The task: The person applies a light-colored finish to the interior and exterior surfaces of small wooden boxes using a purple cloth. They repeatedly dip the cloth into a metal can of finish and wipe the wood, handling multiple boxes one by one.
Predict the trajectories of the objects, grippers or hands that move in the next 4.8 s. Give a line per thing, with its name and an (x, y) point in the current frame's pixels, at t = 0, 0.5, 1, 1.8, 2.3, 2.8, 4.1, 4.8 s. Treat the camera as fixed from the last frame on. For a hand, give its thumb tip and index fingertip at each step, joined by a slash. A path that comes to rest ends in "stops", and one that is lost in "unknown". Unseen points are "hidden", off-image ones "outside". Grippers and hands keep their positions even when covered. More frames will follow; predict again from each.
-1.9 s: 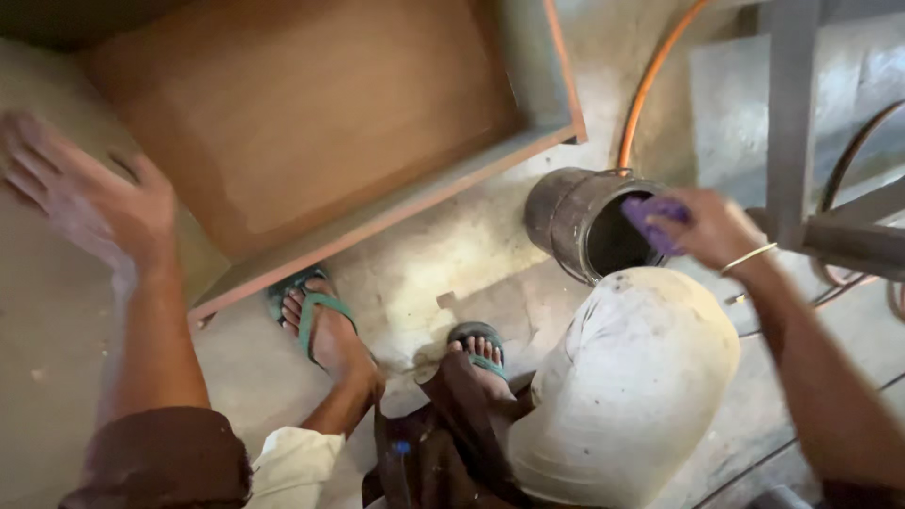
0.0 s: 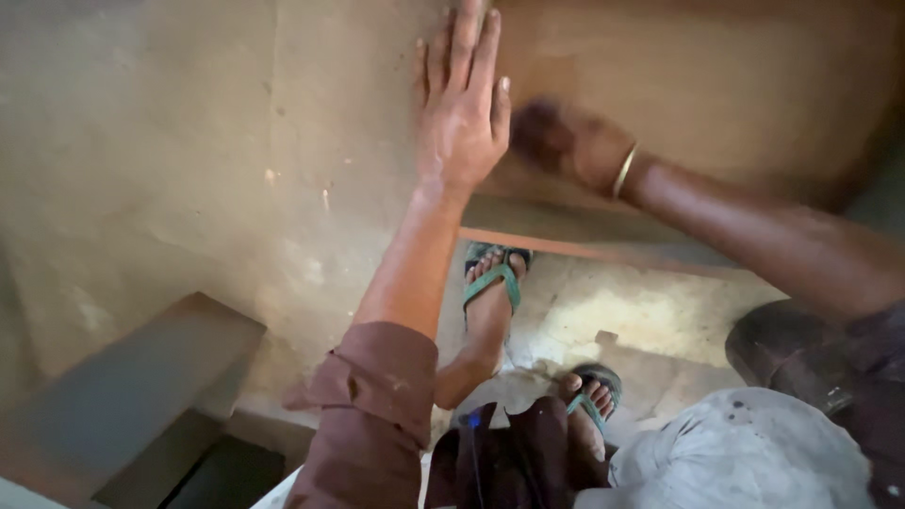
purple cloth: (537, 133) (518, 64) (518, 13) (701, 212) (820, 278) outside (611, 168) (632, 142)
wide wooden drawer with blue-grey front: (679, 106) (670, 77) (671, 80) (829, 144) (785, 167) (778, 159) (788, 186) (784, 171)
left hand: (501, 79)/(491, 12) (487, 70)/(481, 1) (487, 72)/outside (576, 87)/(609, 21) (606, 138)/(624, 92) (598, 138)/(607, 94) (603, 148)/(624, 99) (599, 153)/(625, 93)
right hand: (554, 144)/(521, 129) (546, 93)/(513, 75) (529, 79)/(506, 63) (703, 224)/(691, 204) (812, 289)/(816, 278) (902, 207)/(895, 186) (621, 167)/(614, 157) (632, 179)/(634, 139)

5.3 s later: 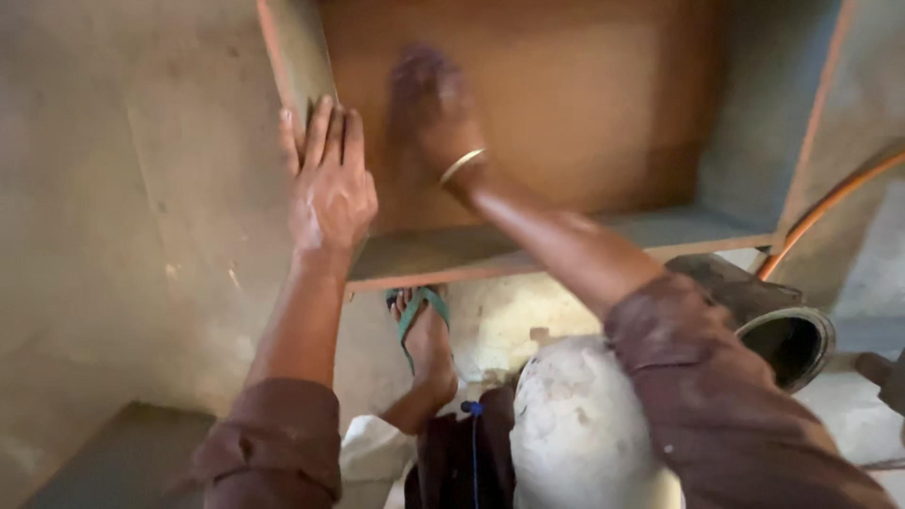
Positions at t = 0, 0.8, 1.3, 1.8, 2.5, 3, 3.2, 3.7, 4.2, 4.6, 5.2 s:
purple cloth: (419, 73) (335, 11) outside (649, 196) (362, 73) outside outside (638, 58) (585, 208) outside outside
wide wooden drawer with blue-grey front: (537, 113) (520, 86) (523, 102) (521, 128) (542, 141) (514, 119) (511, 110) (573, 150) outside (646, 503) (590, 337)
left hand: (359, 163)/(347, 111) (342, 160)/(330, 126) (345, 157)/(336, 124) (355, 170)/(347, 129) (358, 178)/(355, 124) (340, 176)/(332, 131) (341, 172)/(331, 128) (365, 132)/(351, 95) (434, 197)/(428, 133) (627, 123)/(586, 95) outside
right hand: (429, 112)/(418, 70) (372, 58)/(340, 31) (670, 11)/(669, 13) (643, 208)/(658, 187) (380, 93)/(364, 74) outside outside (644, 152)/(650, 133) (620, 217)/(597, 152) outside/(742, 462) outside

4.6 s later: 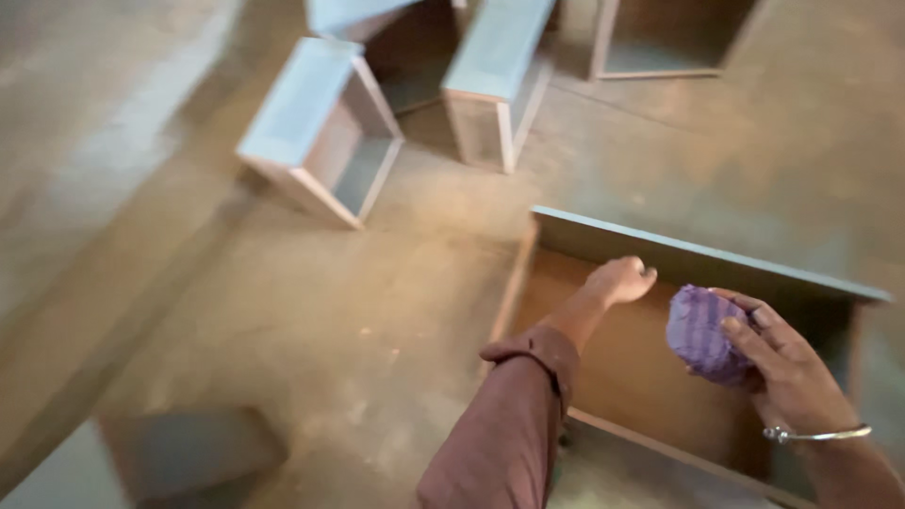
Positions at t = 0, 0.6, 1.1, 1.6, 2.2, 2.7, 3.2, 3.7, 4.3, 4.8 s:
purple cloth: (707, 334) (768, 418) (693, 354) (589, 392) (585, 409) (585, 349) (869, 482) outside (817, 337) (778, 220)
wide wooden drawer with blue-grey front: (679, 353) (646, 344) (657, 358) (458, 278) (249, 294) (245, 346) stops
metal can of finish: (682, 242) (682, 242) (682, 242) (682, 242) (682, 242) (682, 242) (682, 242) outside (695, 350) (721, 219)
left hand: (658, 273)/(638, 275) (649, 224)/(645, 241) (637, 239)/(642, 242) (413, 241)/(429, 227) (153, 283)/(182, 285) (241, 253)/(194, 237) outside outside (660, 329)/(668, 292) (687, 216)/(676, 187)
right hand: (739, 319)/(710, 302) (811, 423)/(787, 385) (723, 354)/(707, 317) (610, 386)/(588, 349) (603, 402)/(582, 371) (617, 354)/(599, 325) outside/(893, 449) outside (836, 347)/(824, 312) (788, 231)/(779, 203)

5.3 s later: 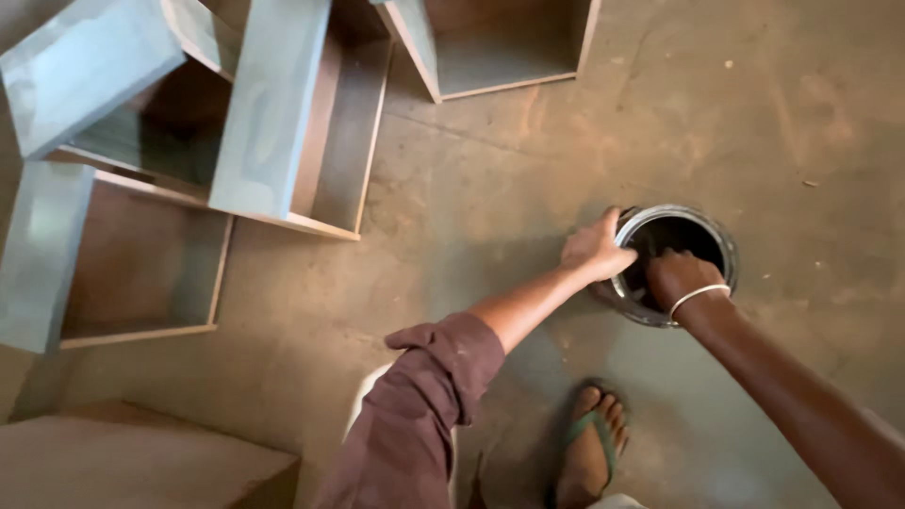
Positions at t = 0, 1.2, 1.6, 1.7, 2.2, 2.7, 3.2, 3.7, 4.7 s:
purple cloth: hidden (823, 251) (809, 231) (810, 220) (828, 224) (833, 224) (842, 241) (850, 256) (684, 129)
metal can of finish: (667, 264) (810, 201) stops
deep wooden drawer with blue-grey front: (495, 42) (495, 42) (461, 5) outside outside outside (525, 68) (544, 76) (550, 114)
left hand: (631, 255)/(619, 210) (579, 26)/(592, 20) outside outside outside (600, 20)/(588, 8) (620, 169)/(604, 163) (664, 160)/(647, 151) (592, 181)/(593, 107)
right hand: (661, 279)/(661, 274) (818, 242)/(820, 242) (837, 219)/(813, 202) (849, 206)/(819, 198) (844, 213)/(824, 180) (820, 220)/(810, 208) (777, 238)/(796, 236) (866, 236)/(860, 231) (712, 153)/(698, 81)

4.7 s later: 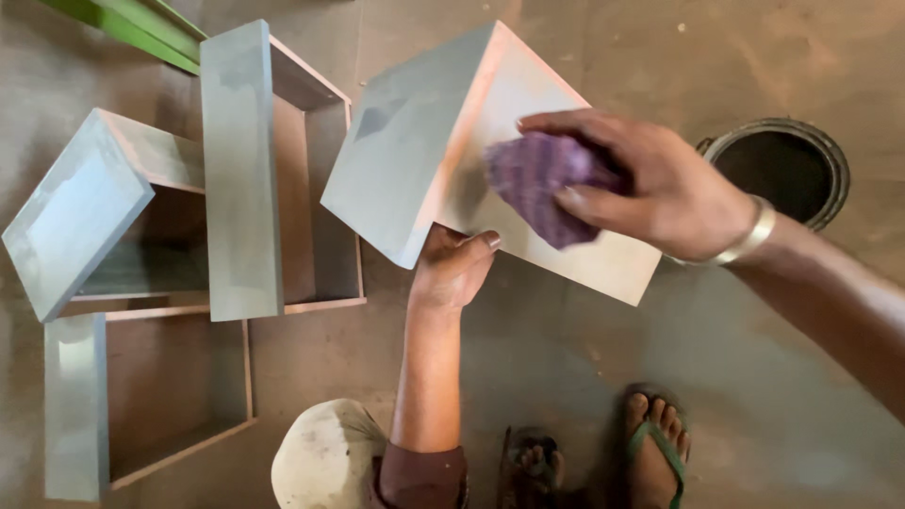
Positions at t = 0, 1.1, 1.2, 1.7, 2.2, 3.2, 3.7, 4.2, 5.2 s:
purple cloth: (552, 184) (501, 63) (494, 81) (437, 188) (483, 60) (613, 169) (621, 165) (667, 185) (591, 276)
left hand: (493, 244)/(478, 171) (449, 248)/(454, 171) (446, 241)/(455, 176) (422, 218)/(454, 176) (439, 178)/(472, 149) (368, 163)/(417, 122) (365, 159)/(410, 114) (366, 160)/(410, 118) (396, 174)/(440, 138)
right hand: (583, 203)/(551, 133) (526, 129)/(493, 82) (516, 146)/(478, 104) (481, 219)/(432, 184) (548, 108)/(506, 48) (631, 193)/(614, 148) (625, 202)/(615, 157) (664, 209)/(671, 178) (613, 309)/(576, 282)

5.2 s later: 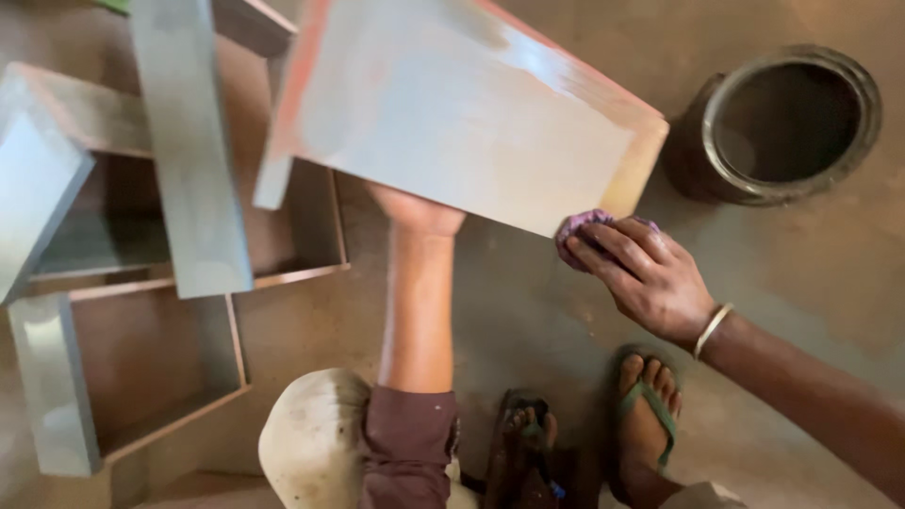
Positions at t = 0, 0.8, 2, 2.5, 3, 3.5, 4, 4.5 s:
purple cloth: (585, 238) (602, 227) (541, 94) outside (681, 130) (396, 13) (554, 254) (723, 221)
deep wooden drawer with blue-grey front: (452, 113) (457, 125) (466, 120) (459, 120) (456, 114) (460, 137) (459, 129) (497, 145)
left hand: (362, 129)/(410, 82) (392, 125)/(443, 86) (353, 130)/(406, 71) (369, 147)/(417, 92) (330, 134)/(378, 79) (385, 166)/(422, 109) (349, 166)/(406, 102) (380, 200)/(425, 146)
right hand: (610, 272)/(569, 245) (609, 241)/(577, 215) (550, 155)/(531, 101) (482, 61)/outside (681, 149)/(673, 102) (444, 90)/(391, 18) (579, 283)/(547, 260) (729, 246)/(741, 201)

